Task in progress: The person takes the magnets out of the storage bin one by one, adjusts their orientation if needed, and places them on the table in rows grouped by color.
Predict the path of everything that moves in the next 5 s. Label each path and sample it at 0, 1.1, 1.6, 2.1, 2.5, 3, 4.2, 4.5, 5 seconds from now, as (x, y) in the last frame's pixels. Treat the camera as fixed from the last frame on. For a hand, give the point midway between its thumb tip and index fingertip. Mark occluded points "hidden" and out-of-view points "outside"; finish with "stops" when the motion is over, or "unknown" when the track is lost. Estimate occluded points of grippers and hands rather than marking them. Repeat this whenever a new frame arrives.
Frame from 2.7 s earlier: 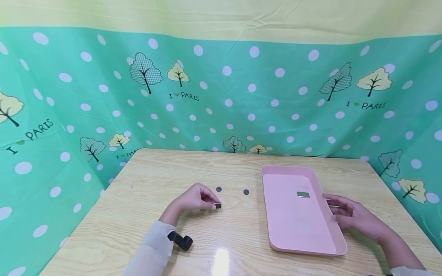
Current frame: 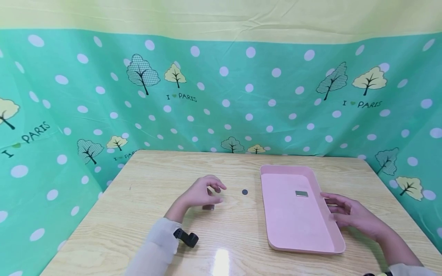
left hand: (221, 196) (256, 194) (271, 192) (285, 189) (297, 188) (306, 190) (300, 199) (301, 202) (302, 204)

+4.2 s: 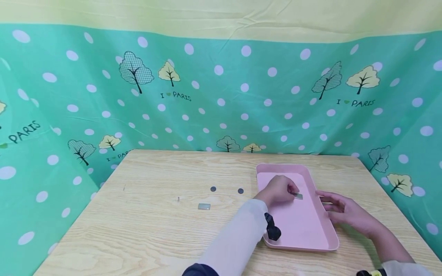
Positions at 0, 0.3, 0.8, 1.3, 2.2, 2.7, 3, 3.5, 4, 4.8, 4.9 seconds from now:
rectangular silver magnet: (298, 196) (299, 199) (299, 200) (302, 199) (300, 192) (293, 191) (285, 191) (270, 193) (257, 196) (248, 207) (248, 208)
left hand: (295, 197) (297, 201) (297, 202) (301, 201) (299, 194) (290, 193) (283, 193) (268, 195) (255, 198) (246, 210) (246, 211)

